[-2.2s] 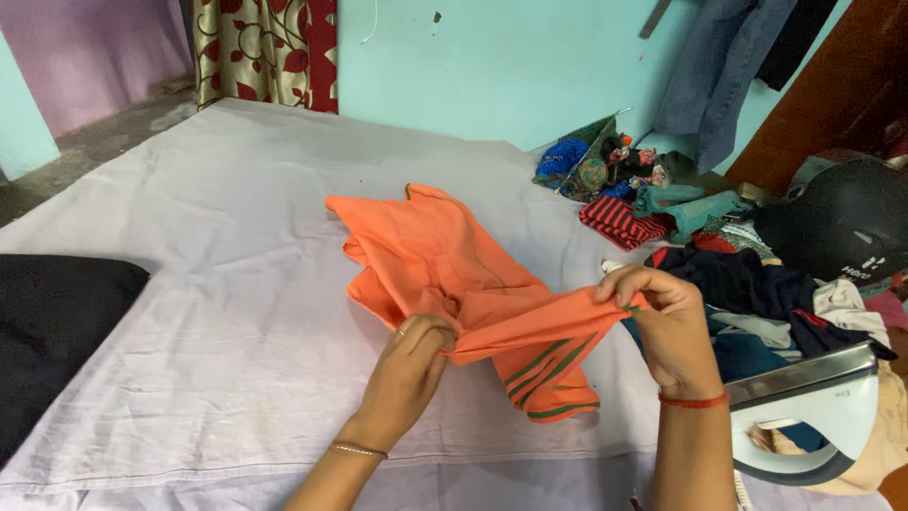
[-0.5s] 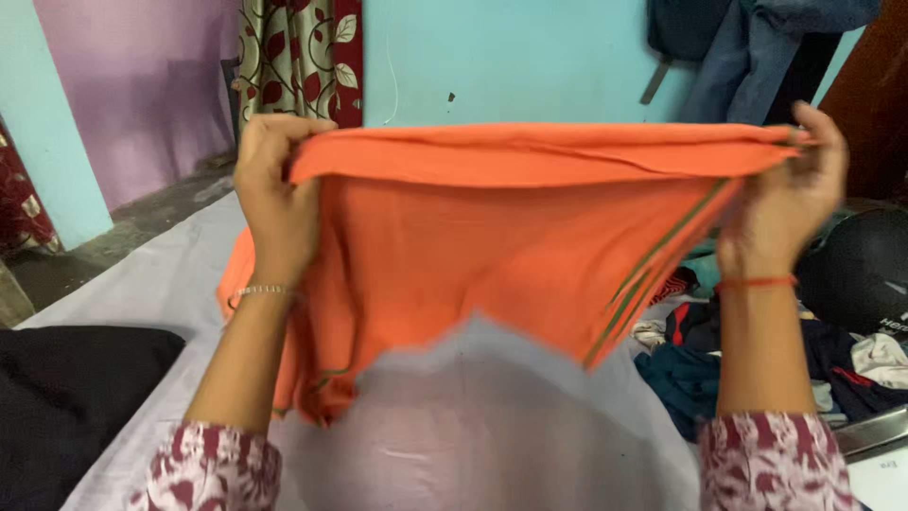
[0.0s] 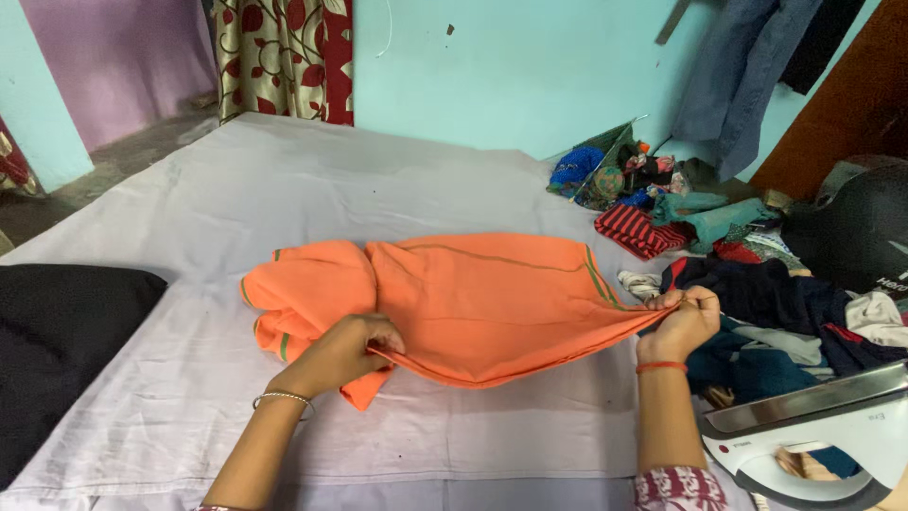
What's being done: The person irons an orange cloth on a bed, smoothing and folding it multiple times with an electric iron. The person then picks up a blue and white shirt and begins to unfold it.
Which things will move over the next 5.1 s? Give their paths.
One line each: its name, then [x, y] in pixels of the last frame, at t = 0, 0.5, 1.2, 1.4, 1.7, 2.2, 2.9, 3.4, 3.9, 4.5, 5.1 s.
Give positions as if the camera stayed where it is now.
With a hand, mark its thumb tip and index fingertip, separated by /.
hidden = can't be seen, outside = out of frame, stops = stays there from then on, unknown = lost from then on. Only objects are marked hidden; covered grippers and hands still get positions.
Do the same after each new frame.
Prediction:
orange cloth with green stripes: [454, 305] [425, 304] [433, 283] [433, 273] [417, 308] [410, 336] [409, 341] [405, 333] [396, 337] [378, 340] [365, 353]
left hand: [385, 361]/[394, 349] [396, 353]/[398, 342] [312, 300]/[300, 273] [268, 240]/[275, 215] [192, 323]/[201, 308] [283, 308]/[264, 304] [243, 207]/[257, 219] [223, 284]/[230, 289] [319, 281]/[318, 276] [288, 331]/[290, 322] [314, 327]/[315, 302]
right hand: [684, 292]/[691, 292] [458, 338]/[458, 326] [540, 308]/[538, 293] [542, 316]/[537, 296] [523, 344]/[513, 326] [547, 312]/[536, 321] [552, 303]/[544, 315] [535, 310]/[526, 321] [464, 299]/[464, 281] [415, 255]/[421, 251] [326, 325]/[329, 316]

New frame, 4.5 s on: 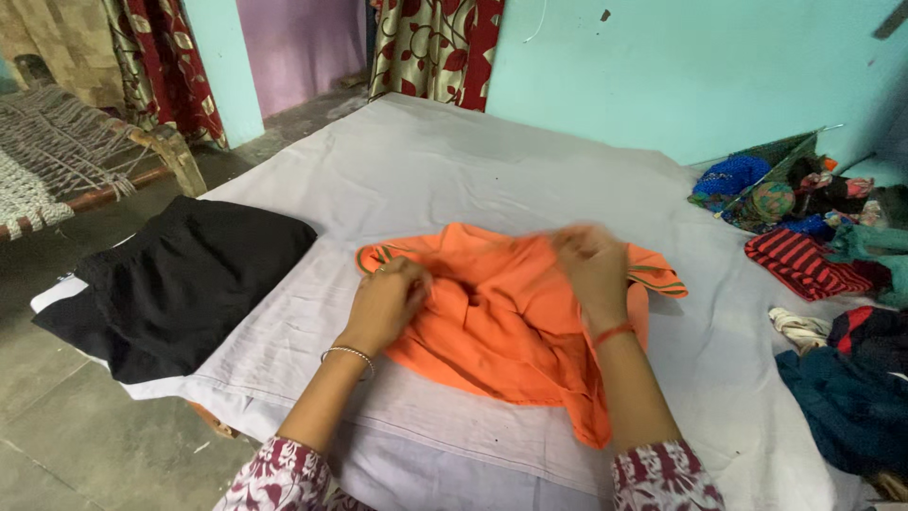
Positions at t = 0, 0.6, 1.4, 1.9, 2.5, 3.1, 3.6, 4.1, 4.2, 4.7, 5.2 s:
orange cloth with green stripes: [504, 315] [496, 326] [500, 324] [503, 318] [494, 321] [513, 290] [506, 317] [505, 313] [501, 314] [508, 317] [526, 310]
left hand: [424, 289]/[426, 281] [451, 290]/[456, 266] [459, 283]/[463, 265] [431, 259]/[438, 254] [467, 276]/[454, 260] [430, 318]/[427, 308] [449, 303]/[445, 287] [469, 311]/[444, 283] [459, 298]/[445, 267] [474, 296]/[457, 277] [294, 215]/[289, 217]
right hand: [556, 238]/[561, 236] [462, 290]/[465, 282] [484, 287]/[478, 275] [529, 248]/[519, 246] [490, 262]/[488, 257] [578, 197]/[571, 199] [471, 284]/[464, 276] [463, 304]/[461, 297] [476, 291]/[473, 290] [487, 286]/[475, 286] [846, 269]/[837, 273]

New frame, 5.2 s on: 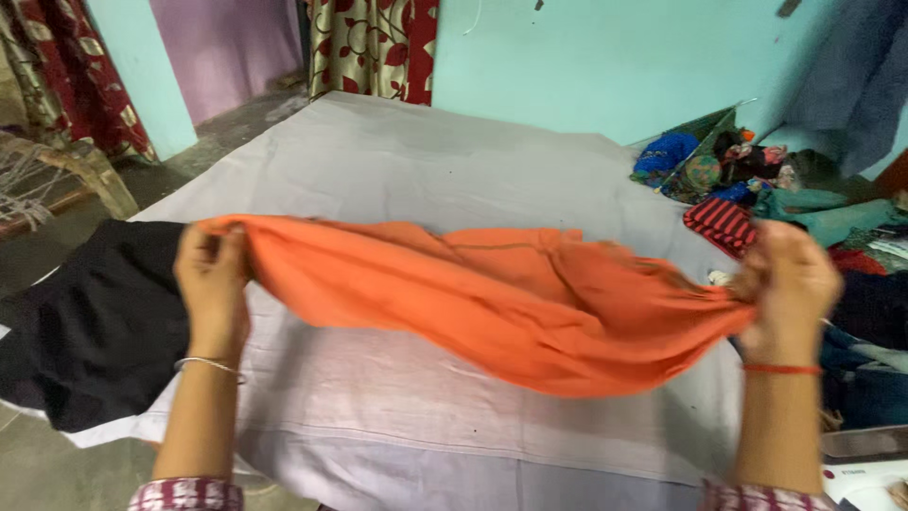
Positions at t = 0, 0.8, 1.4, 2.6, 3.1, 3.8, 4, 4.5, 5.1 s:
orange cloth with green stripes: [490, 301] [493, 225] [518, 211] [489, 298] [490, 317] [481, 316] [483, 313] [480, 321] [482, 302]
left hand: [239, 229]/[234, 232] [199, 122]/[197, 126] [99, 24]/[108, 20] [224, 296]/[222, 284] [259, 287]/[270, 272] [342, 289]/[350, 269] [357, 227]/[355, 217] [355, 211]/[336, 201] [437, 210]/[429, 173]
right hand: [770, 232]/[763, 236] [882, 250]/[890, 247] outside [794, 420]/[779, 410] [750, 380]/[718, 368] [672, 344]/[672, 324] [636, 280]/[651, 262] [671, 275]/[684, 285] [614, 245]/[635, 221]

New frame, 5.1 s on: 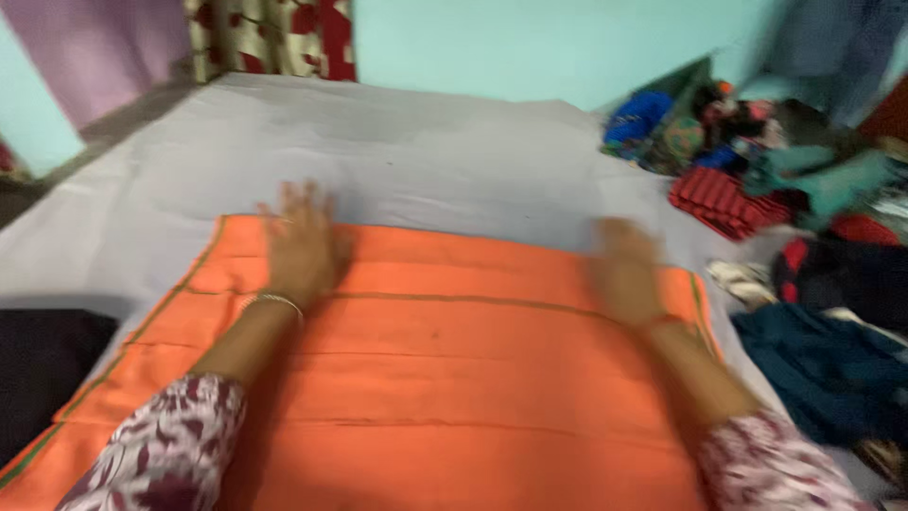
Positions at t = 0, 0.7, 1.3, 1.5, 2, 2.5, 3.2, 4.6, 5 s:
orange cloth with green stripes: [426, 376] [424, 400] [426, 394] [420, 384] [419, 379] [422, 378] [436, 364] [415, 392] [413, 420]
left hand: [348, 242]/[327, 192] [304, 308]/[285, 266] [411, 318]/[392, 278] [408, 320]/[390, 281] [407, 322]/[394, 283] [408, 315]/[397, 278] [261, 229]/[212, 199] [299, 395]/[277, 335] [236, 443]/[217, 378]
right hand: [599, 263]/[624, 225] [706, 318]/[712, 298] [672, 272]/[660, 278] [672, 257]/[667, 257] [709, 241]/[747, 235] [720, 259]/[714, 266] [657, 263]/[654, 232] [762, 436]/[781, 446] outside/[838, 487]

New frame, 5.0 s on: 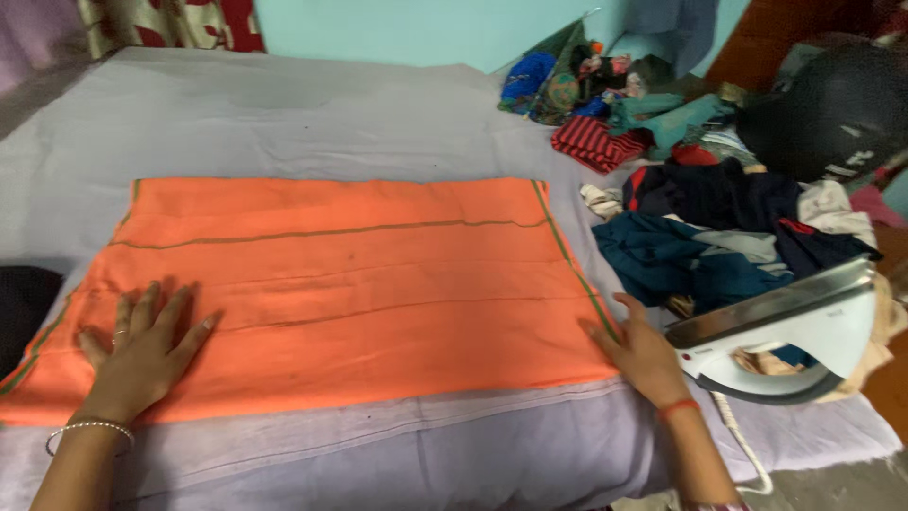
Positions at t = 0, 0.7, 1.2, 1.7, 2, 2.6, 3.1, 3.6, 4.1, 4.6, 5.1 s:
orange cloth with green stripes: [343, 287] [366, 285] [333, 279] stops
white electric iron: [783, 335] [783, 335] [783, 335] [759, 312] [541, 322] [485, 301] [542, 316] [529, 269] [469, 233] [506, 223] [487, 245]
left hand: [209, 328]/[185, 287] [15, 405]/outside [348, 321]/[330, 270] [365, 326]/[344, 282] [362, 329]/[343, 284] [362, 328]/[344, 285] [379, 294]/[365, 266] [419, 280]/[394, 243] stops
right hand: [591, 331]/[618, 298] [602, 367]/[605, 346] [838, 373]/[844, 364] [783, 323]/[779, 335] [525, 291]/[552, 278] [457, 257]/[488, 252] [541, 275]/[565, 289] [526, 221]/[556, 232] [458, 192]/[486, 200] [501, 179]/[528, 189] [474, 213]/[492, 222]

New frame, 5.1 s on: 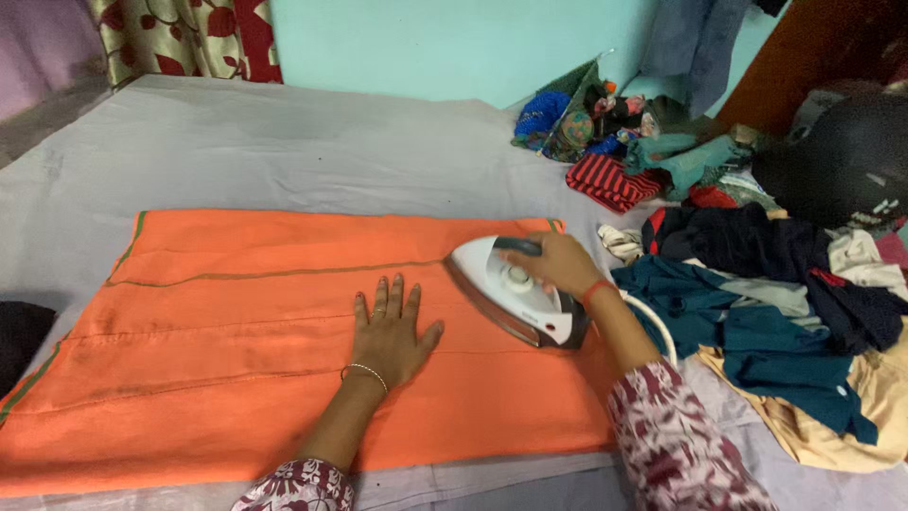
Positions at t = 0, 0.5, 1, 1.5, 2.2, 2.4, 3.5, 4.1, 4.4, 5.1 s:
white electric iron: [516, 291] [459, 256] [441, 260] [365, 242] [412, 249] [358, 252] [316, 246] [225, 228] [271, 238] [217, 323]
left hand: [439, 326]/[413, 285] [440, 322]/[410, 279] [424, 322]/[388, 271] [349, 314]/[312, 271] [343, 318]/[310, 275] [300, 293]/[269, 264] [258, 292]/[199, 263] [257, 289]/[178, 269] [250, 293]/[172, 271] [80, 309]/[89, 287]
right hand: [505, 257]/[522, 267] [443, 217]/[468, 226] [420, 236]/[445, 241] [337, 208]/[369, 213] [386, 221]/[411, 225] [331, 228]/[363, 232] [282, 218]/[320, 219] [187, 191]/[225, 185] [239, 198]/[275, 194] [168, 302]/[223, 296]

